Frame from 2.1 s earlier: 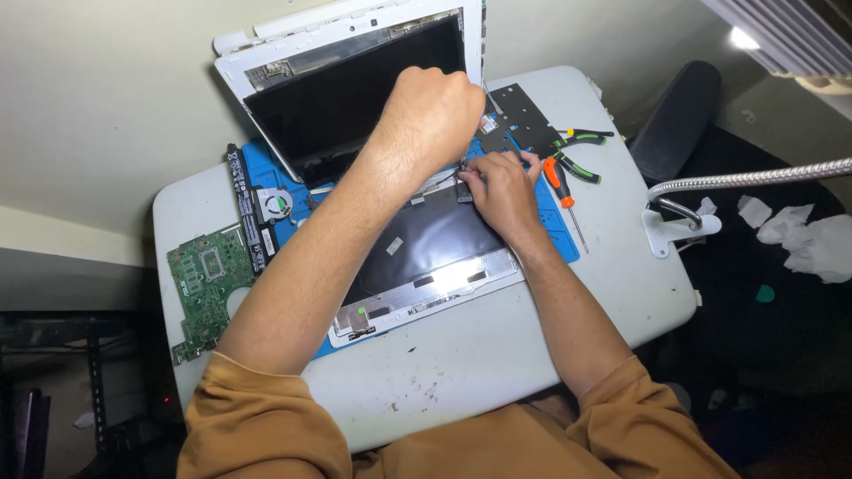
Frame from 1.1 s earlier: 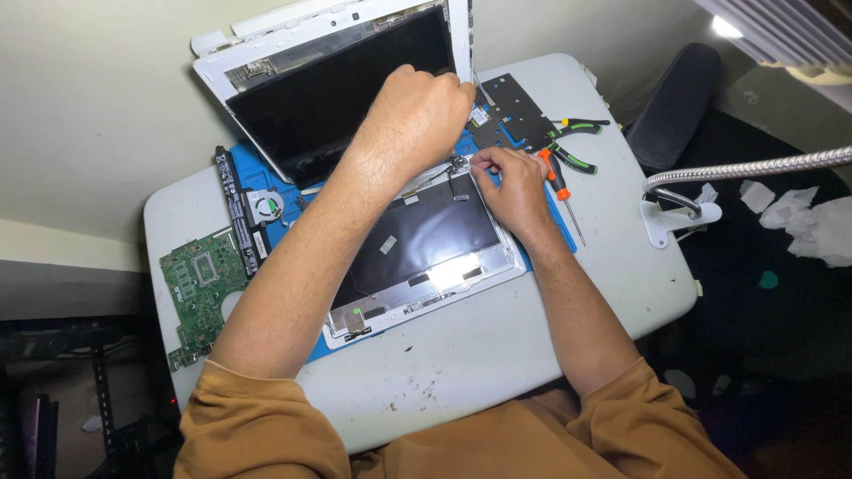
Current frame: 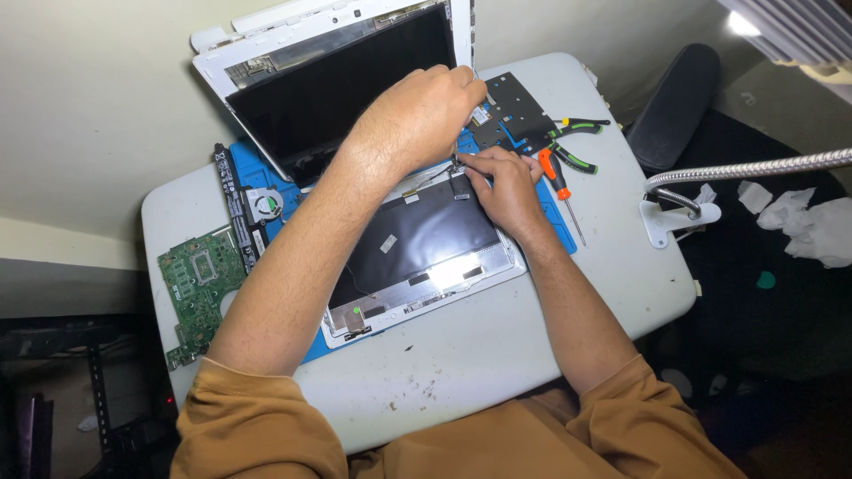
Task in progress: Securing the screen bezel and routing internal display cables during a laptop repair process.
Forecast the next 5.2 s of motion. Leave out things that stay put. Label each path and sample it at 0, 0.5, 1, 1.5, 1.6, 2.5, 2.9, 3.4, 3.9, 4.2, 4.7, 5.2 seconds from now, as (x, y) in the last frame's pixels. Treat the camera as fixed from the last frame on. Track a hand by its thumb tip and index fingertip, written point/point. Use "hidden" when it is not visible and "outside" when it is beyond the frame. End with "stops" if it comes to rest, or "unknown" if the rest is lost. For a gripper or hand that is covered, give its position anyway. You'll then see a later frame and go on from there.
left hand: (457, 114)/(466, 107) (446, 127)/(467, 110) (438, 121)/(460, 122) (447, 119)/(437, 121) (447, 118)/(441, 119) (447, 115)/(464, 96) (445, 118)/(462, 88) (453, 100)/(456, 106) (447, 108)/(460, 104) (449, 113)/(465, 96) (442, 95)/(450, 106) (448, 118)/(459, 112)
right hand: (468, 170)/(457, 158) (468, 170)/(457, 160) (468, 169)/(458, 162) (465, 171)/(459, 163) (465, 171)/(459, 163) (474, 173)/(466, 168) (470, 171)/(470, 172) (465, 173)/(475, 180) stops

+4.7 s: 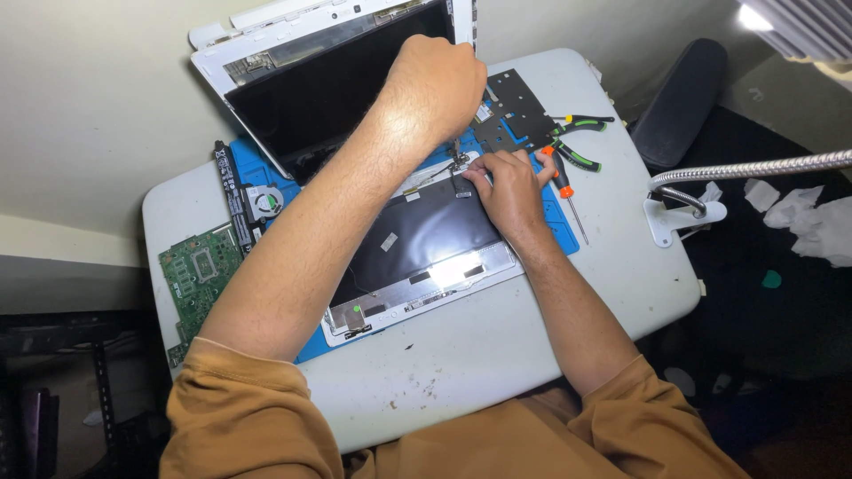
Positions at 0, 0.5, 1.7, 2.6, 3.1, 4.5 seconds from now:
left hand: (442, 91)/(450, 103) (448, 115)/(460, 109) (440, 100)/(443, 121) (456, 101)/(454, 100) (458, 103)/(456, 98) (457, 118)/(476, 82)

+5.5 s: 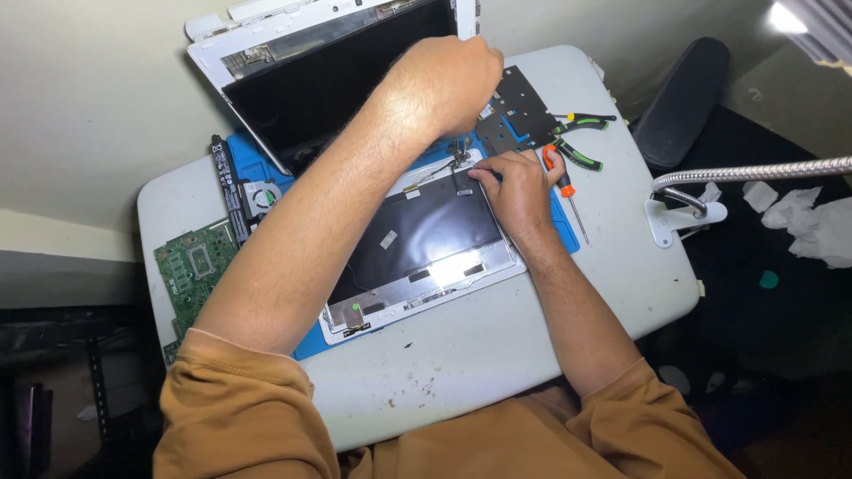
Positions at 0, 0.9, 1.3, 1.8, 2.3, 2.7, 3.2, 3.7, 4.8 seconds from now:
left hand: (452, 97)/(471, 84) (449, 105)/(473, 80) (451, 109)/(467, 90) (473, 96)/(458, 100) (452, 107)/(463, 110) (446, 105)/(453, 114) (470, 124)/(441, 102) (473, 127)/(451, 103) (456, 100)/(447, 99)

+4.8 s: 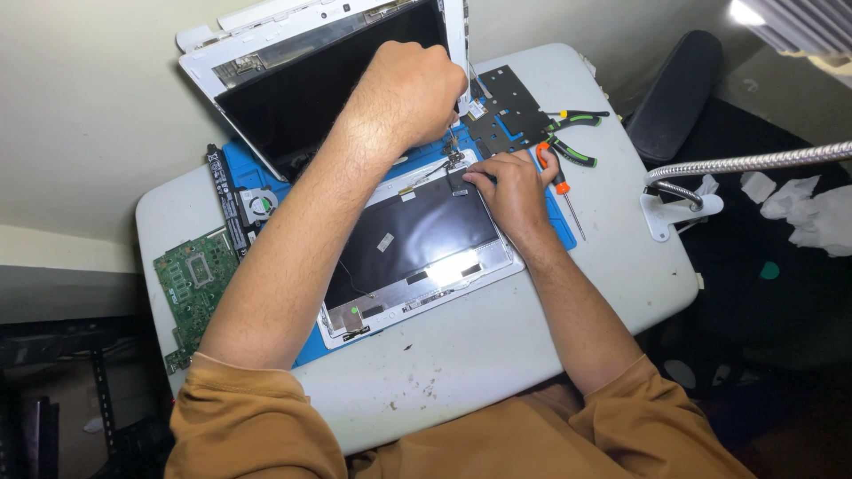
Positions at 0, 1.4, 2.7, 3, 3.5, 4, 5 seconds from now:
left hand: (447, 101)/(438, 99) (454, 109)/(434, 94) (451, 102)/(448, 109) (440, 101)/(453, 117) (469, 102)/(466, 107) (473, 85)/(481, 90) (474, 95)/(474, 91)

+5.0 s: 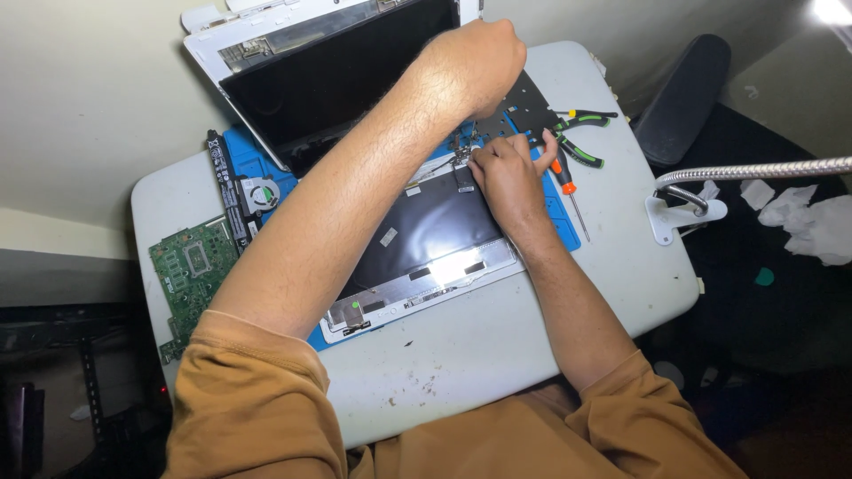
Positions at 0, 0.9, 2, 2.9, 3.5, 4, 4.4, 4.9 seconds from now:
black precision screwdriver with blue cap: (473, 133) (470, 133) (473, 133) (470, 135) (457, 125) (454, 124) (359, 231) (342, 263)
left hand: (483, 90)/(484, 85) (472, 117)/(476, 91) (472, 85)/(479, 92) (483, 86)/(483, 85) (468, 98)/(460, 76) (454, 105)/(434, 98) (358, 225)/(344, 235) (332, 256)/(322, 264)
right hand: (473, 163)/(480, 166) (481, 130)/(479, 132) (474, 156)/(476, 158) (475, 158)/(479, 161) (474, 159)/(479, 162) (484, 159)/(486, 161) (550, 185)/(545, 178) (544, 203)/(542, 199)

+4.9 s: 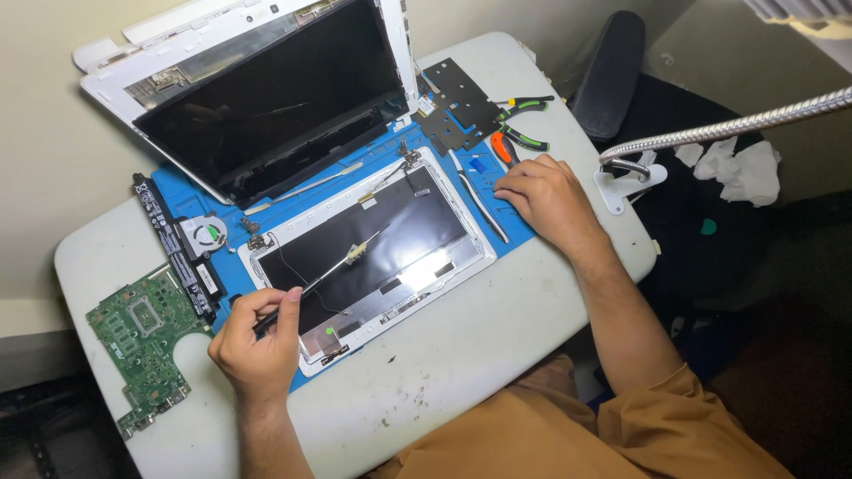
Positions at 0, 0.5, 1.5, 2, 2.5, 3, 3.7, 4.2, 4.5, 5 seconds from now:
black precision screwdriver with blue cap: (304, 293) (309, 295) (298, 267) (398, 144) (410, 105) (412, 106) (413, 105) (423, 104) stops
left hand: (291, 288)/(282, 298) (298, 292)/(288, 303) (279, 285)/(286, 279) (385, 152)/(393, 129) (412, 109)/(417, 94) (414, 108)/(420, 88) (414, 109)/(425, 88) (445, 109)/(434, 96) (438, 108)/(442, 76) (418, 114)/(431, 75)
right hand: (498, 195)/(495, 191) (497, 199)/(495, 193) (471, 170)/(473, 183) (396, 173)/(388, 153) (411, 126)/(415, 128) (412, 128)/(414, 127) (412, 134)/(419, 118) (415, 137)/(413, 124) (422, 121)/(426, 107) (426, 123)/(436, 103)

